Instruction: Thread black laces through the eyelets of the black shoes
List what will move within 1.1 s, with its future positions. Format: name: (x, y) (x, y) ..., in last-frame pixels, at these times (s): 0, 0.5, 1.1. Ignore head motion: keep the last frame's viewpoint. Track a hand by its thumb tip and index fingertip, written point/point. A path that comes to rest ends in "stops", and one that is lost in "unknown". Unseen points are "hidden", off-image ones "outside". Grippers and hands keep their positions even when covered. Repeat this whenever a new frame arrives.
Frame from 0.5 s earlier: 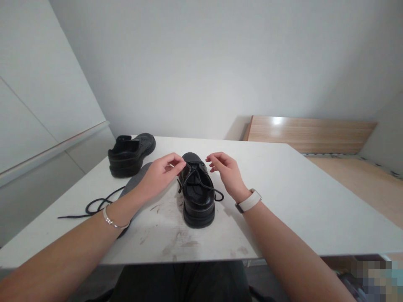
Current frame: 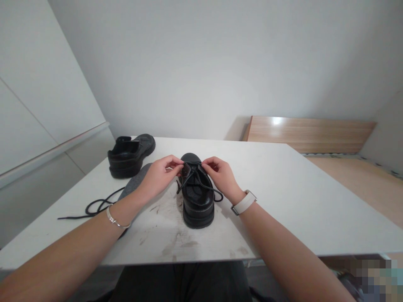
left hand: (186, 166)/(184, 166) (184, 166)/(184, 165) (180, 160)/(180, 162)
right hand: (202, 164)/(202, 166) (206, 161)/(205, 164) (221, 155)/(223, 153)

